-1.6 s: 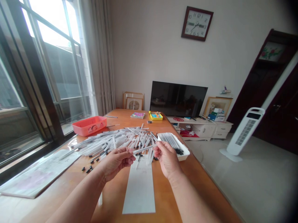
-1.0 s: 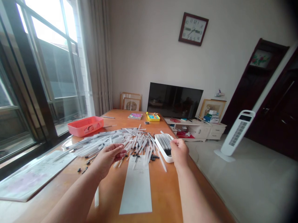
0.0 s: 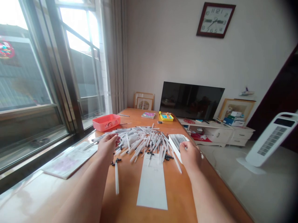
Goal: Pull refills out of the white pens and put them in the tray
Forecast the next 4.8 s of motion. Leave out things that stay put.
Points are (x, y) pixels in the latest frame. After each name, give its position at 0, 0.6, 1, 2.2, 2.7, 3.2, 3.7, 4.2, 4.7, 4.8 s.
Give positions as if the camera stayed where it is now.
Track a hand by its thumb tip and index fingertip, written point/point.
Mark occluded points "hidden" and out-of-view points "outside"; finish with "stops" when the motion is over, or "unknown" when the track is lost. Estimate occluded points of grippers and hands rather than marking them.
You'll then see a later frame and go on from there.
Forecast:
left hand: (120, 136)/(119, 135) (122, 150)/(121, 149) (128, 150)/(130, 150) (138, 156)/(137, 161) (141, 150)/(141, 152) (137, 154)/(136, 154) (136, 155)/(135, 157) (135, 149)/(135, 150) (141, 141)/(139, 140) (141, 141)/(139, 140)
right hand: (183, 145)/(181, 145) (173, 146)/(171, 147) (172, 146)/(170, 148) (159, 154)/(157, 151) (161, 152)/(157, 152) (163, 148)/(159, 148) (163, 148)/(159, 149) (164, 148)/(160, 147) (168, 144)/(166, 143) (168, 143)/(165, 144)

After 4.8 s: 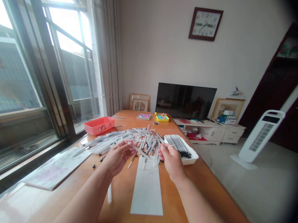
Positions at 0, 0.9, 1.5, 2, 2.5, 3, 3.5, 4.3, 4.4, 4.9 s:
white pen barrel: (140, 151) (139, 169) (139, 174) (143, 166) (145, 161) (146, 161) (146, 160) (155, 156) stops
thin pen refill: hidden (163, 141) (155, 156) (150, 156) (138, 144) (140, 144) hidden hidden hidden hidden
left hand: (134, 144)/(132, 143) (149, 158)/(151, 160) (150, 161)/(152, 162) (144, 152)/(144, 152) (143, 149)/(132, 133) (144, 151)/(130, 130) (144, 151)/(133, 131) (111, 141)/(110, 138) (110, 142)/(109, 139) (111, 160)/(112, 157)
right hand: (162, 145)/(160, 146) (164, 144)/(162, 149) (158, 148)/(158, 156) (154, 150)/(151, 157) (143, 165)/(144, 168) (144, 167)/(146, 168) (144, 165)/(146, 166) (153, 155)/(151, 157) (153, 155)/(152, 157) (151, 157)/(150, 159)

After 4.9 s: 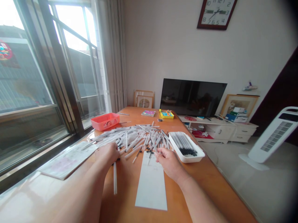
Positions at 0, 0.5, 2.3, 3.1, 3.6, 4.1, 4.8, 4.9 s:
white pen barrel: (158, 153) (161, 149) (148, 156) (149, 156) (151, 153) (145, 156) stops
left hand: (116, 154)/(117, 152) (120, 147)/(120, 145) (122, 141)/(122, 139) (125, 153)/(127, 150) (125, 148)/(125, 150) (139, 142)/(139, 141) stops
right hand: (155, 153)/(154, 155) (160, 149)/(158, 154) (150, 160)/(148, 163) (150, 160)/(148, 162) (152, 157)/(150, 159) (149, 162)/(146, 164) stops

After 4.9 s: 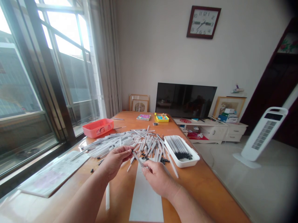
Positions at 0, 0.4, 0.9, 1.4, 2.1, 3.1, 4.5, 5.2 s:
right hand: (144, 169)/(143, 174) (145, 168)/(143, 172) (147, 164)/(147, 166) (146, 160)/(146, 171) (144, 161)/(145, 164) (144, 162)/(146, 166) (145, 159)/(144, 168) (142, 163)/(140, 172)

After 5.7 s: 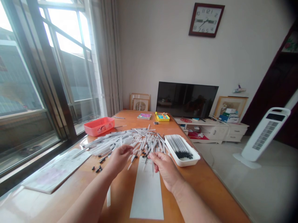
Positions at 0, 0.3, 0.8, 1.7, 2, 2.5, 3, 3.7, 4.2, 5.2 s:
white pen barrel: (153, 162) (155, 160) (156, 157) (154, 151) (155, 152) (155, 152) (154, 153) (152, 151) (181, 139) hidden
left hand: (135, 150)/(136, 151) (134, 156)/(137, 156) (135, 152)/(137, 150) (141, 154)/(141, 152) (144, 156)/(144, 155) (145, 157)/(144, 158) (145, 157)/(144, 158) (141, 153)/(141, 151) (133, 147)/(134, 147) (123, 149)/(121, 149)
right hand: (151, 153)/(149, 159) (154, 151)/(152, 157) (156, 150)/(154, 156) (156, 149)/(156, 149) (157, 149)/(156, 149) (157, 150)/(156, 150) (157, 150)/(156, 150) (168, 144)/(167, 147) (187, 144)/(187, 143) (161, 151)/(160, 154)

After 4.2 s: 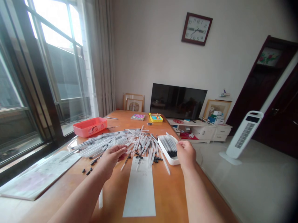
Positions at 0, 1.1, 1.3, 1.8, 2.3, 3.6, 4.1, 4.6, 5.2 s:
thin pen refill: hidden hidden hidden hidden hidden (135, 155) (141, 153) (136, 157) (143, 157)
left hand: (127, 148)/(127, 148) (116, 149)/(115, 150) (117, 160)/(117, 160) (124, 156)/(124, 158) (127, 159)/(125, 160) (129, 157)/(130, 160) (132, 154)/(130, 157) (128, 146)/(130, 145) (132, 155)/(132, 152)
right hand: (178, 143)/(178, 143) (154, 151)/(153, 154) (150, 154)/(150, 158) (146, 155)/(147, 159) (151, 148)/(150, 154) (163, 142)/(161, 145) (156, 147)/(155, 148) (141, 163)/(142, 159) (142, 158)/(142, 159)

